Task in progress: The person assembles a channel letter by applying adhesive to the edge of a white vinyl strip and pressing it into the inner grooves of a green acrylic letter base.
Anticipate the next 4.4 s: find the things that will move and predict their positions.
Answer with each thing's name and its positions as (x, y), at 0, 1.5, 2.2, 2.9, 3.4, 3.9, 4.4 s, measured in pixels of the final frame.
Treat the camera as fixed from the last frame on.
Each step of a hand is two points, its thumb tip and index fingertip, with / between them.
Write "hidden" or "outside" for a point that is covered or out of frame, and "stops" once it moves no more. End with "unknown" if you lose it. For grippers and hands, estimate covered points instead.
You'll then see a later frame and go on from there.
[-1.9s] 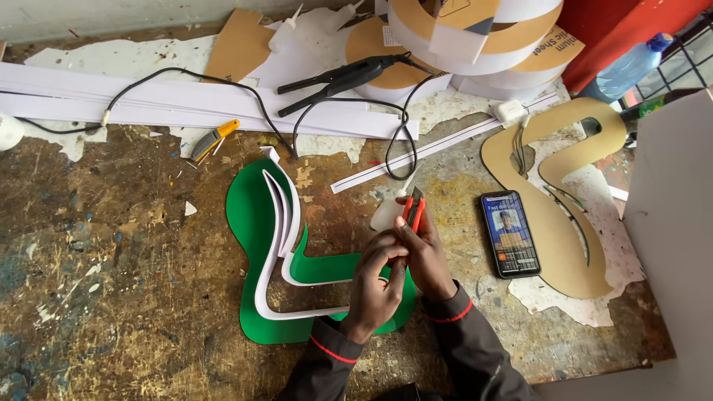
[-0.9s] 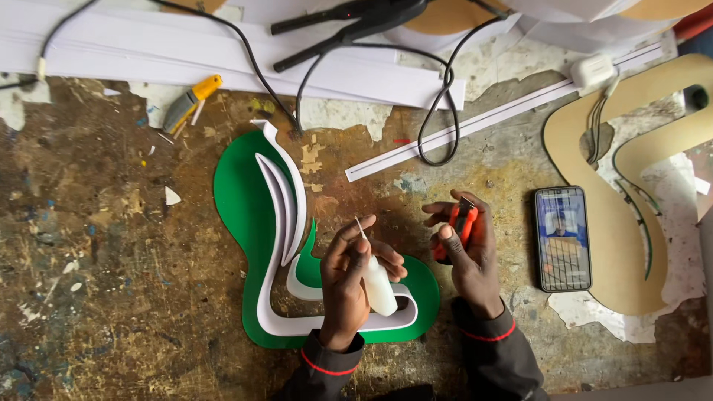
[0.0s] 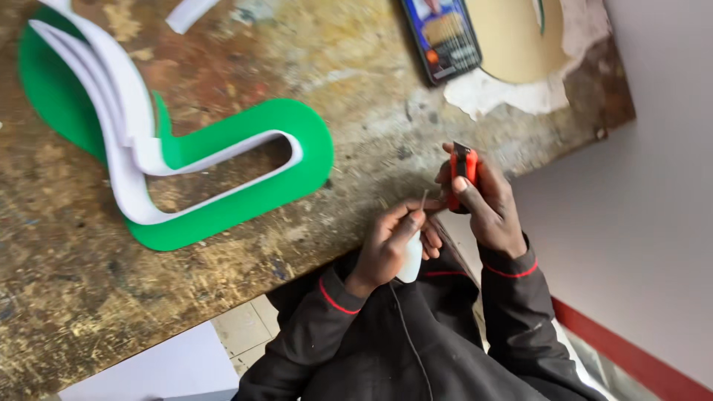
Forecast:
red utility knife: (462, 176) (486, 213) (479, 211) (496, 211) (494, 214) (548, 200) (552, 130)
small white glue bottle with nozzle: (410, 255) (443, 265) (445, 265) (438, 267) (438, 265) (439, 266) (372, 225)
left hand: (420, 211)/(439, 206) (457, 221)/(469, 214) (458, 220)/(472, 215) (456, 224)/(469, 224) (456, 223)/(470, 223) (457, 225)/(472, 225) (360, 220)/(370, 194)
right hand: (455, 180)/(447, 148) (485, 218)/(484, 200) (482, 222)/(479, 203) (486, 215)/(480, 213) (480, 214)/(480, 219) (535, 201)/(531, 177) (536, 130)/(528, 117)

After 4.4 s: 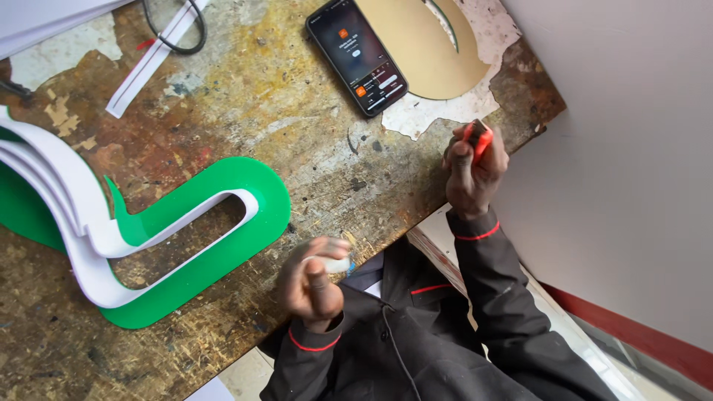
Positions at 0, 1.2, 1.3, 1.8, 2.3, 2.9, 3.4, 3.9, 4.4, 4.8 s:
red utility knife: (479, 141) (476, 143) (476, 141) (455, 93) (452, 98) stops
small white glue bottle with nozzle: (334, 264) (293, 248) (293, 245) (295, 238) (292, 242) (292, 232) (292, 224) (225, 137) (229, 100) (236, 100)
green acrylic letter with white walls: (95, 239) (95, 239) (95, 239) (95, 239) (95, 239) (95, 239) (101, 246) (120, 237) (135, 249) (142, 251)
left hand: (311, 267)/(319, 238) (280, 269)/(294, 248) (281, 265)/(294, 245) (282, 260)/(294, 242) (280, 255)/(289, 243) (286, 291)/(291, 266) (100, 297)/(85, 284) (83, 260)/(78, 254) (112, 249)/(105, 247) (125, 260)/(125, 253)
right hand: (461, 146)/(456, 133) (453, 141)/(450, 133) (451, 141)/(453, 128) (455, 118)/(468, 76) (419, 144)/(424, 120) (309, 263)/(294, 230) (275, 249)/(280, 239) (204, 153)/(191, 122) (193, 102)/(199, 78) (199, 103)/(204, 78)

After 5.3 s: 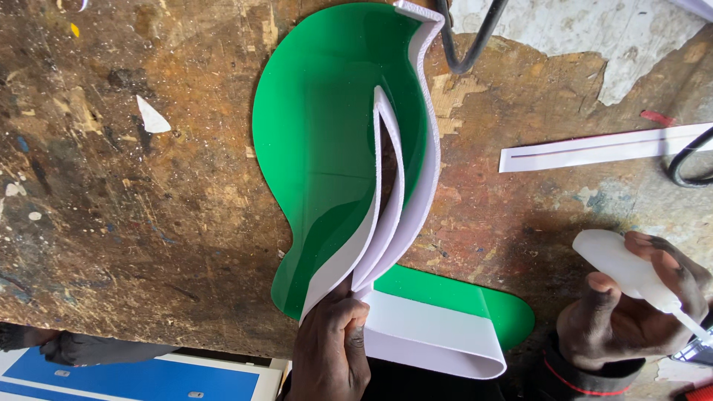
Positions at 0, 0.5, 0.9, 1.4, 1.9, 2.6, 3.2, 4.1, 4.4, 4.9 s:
small white glue bottle with nozzle: (626, 268) (625, 274) (618, 281) (705, 371) outside outside outside stops
green acrylic letter with white walls: (354, 273) (351, 271) (344, 246) (339, 240) (349, 239) (332, 244) (296, 239) (292, 238) (296, 234) (291, 304)
left hand: (356, 316)/(362, 311) (356, 319)/(367, 303) (359, 317)/(367, 300) (353, 313)/(362, 303) (354, 316)/(379, 296) (332, 307)/(350, 288) (284, 301)/(300, 283) (288, 286)/(308, 268) (290, 280)/(308, 263) (326, 346)/(328, 353)
right hand: (608, 284)/(663, 261) (592, 276)/(674, 253) (585, 280)/(623, 263) (666, 363)/outside outside outside outside (699, 74)/(678, 16) (658, 212)/(617, 168) outside/(632, 371)

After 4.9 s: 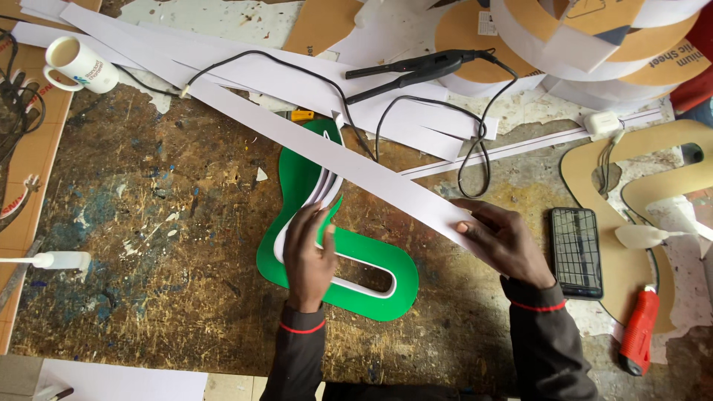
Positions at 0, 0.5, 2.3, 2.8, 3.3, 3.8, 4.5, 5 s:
long white vinyl strip: (301, 140) (353, 200) (523, 188) (543, 155) (523, 235) (530, 333) (480, 246) (490, 243)
left hand: (327, 227)/(329, 209) (379, 212)/(407, 195) (311, 160)/(327, 137) (315, 196)/(314, 189) (328, 232)/(321, 230) (356, 271)/(362, 270) (307, 249)/(322, 240) (305, 249)/(320, 242)
right hand: (452, 225)/(448, 199) (526, 291)/(510, 264) unknown

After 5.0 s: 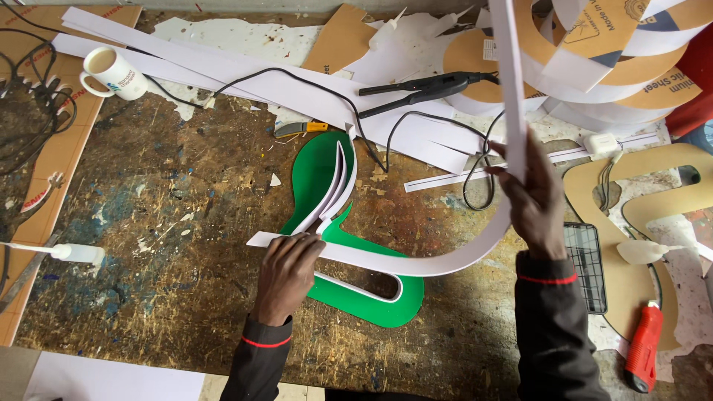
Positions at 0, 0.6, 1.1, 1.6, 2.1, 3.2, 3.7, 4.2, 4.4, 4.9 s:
long white vinyl strip: (490, 239) (498, 246) (483, 260) (496, 291) (485, 265) (509, 285) (456, 241) (495, 261) (545, 257) (509, 258)
left hand: (311, 253)/(326, 246) (292, 233)/(297, 203) (368, 241)/(370, 216) (409, 215)/(435, 206) (284, 136)/(309, 115) (382, 168)/(373, 153) (325, 161)/(307, 164) (373, 177)/(361, 176) (386, 178)/(381, 175) (406, 196)/(405, 186)
right hand: (497, 176)/(520, 123) (597, 275)/(676, 250) (535, 298)/(571, 277) (519, 311)/(545, 304) (536, 298)/(565, 289) (529, 316)/(559, 301) (472, 272)/(480, 252) (507, 304)/(487, 271) (451, 289)/(439, 276) (429, 222)/(429, 203)

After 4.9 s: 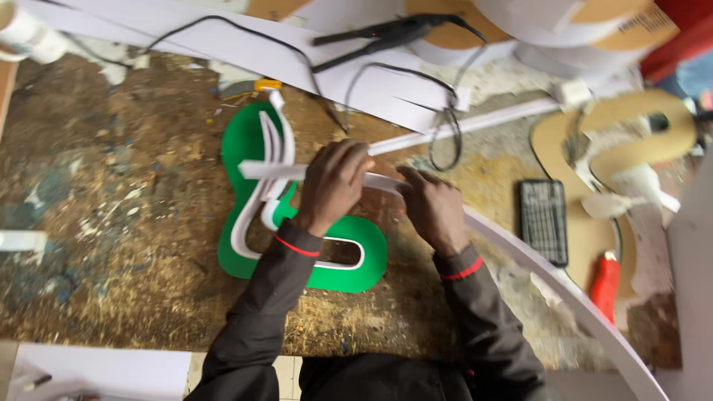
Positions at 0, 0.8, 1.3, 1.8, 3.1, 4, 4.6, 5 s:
green acrylic letter with white walls: (271, 206) (254, 207) (251, 191) (237, 185) (307, 157) (306, 144) stops
long white vinyl strip: (479, 223) (389, 191) (413, 208) (431, 238) (345, 202) (341, 207) stops
left hand: (371, 160)/(370, 149) (273, 212)/(261, 201) (255, 200)/(266, 186) (225, 192)/(246, 185) (307, 186)/(308, 184) stops
right hand: (399, 186)/(398, 166) (410, 209)/(392, 184) (432, 234)/(416, 200) (458, 263)/(440, 239) (388, 224)/(344, 211) (380, 254)/(348, 218) (383, 261)/(346, 218) (379, 252)/(346, 217)

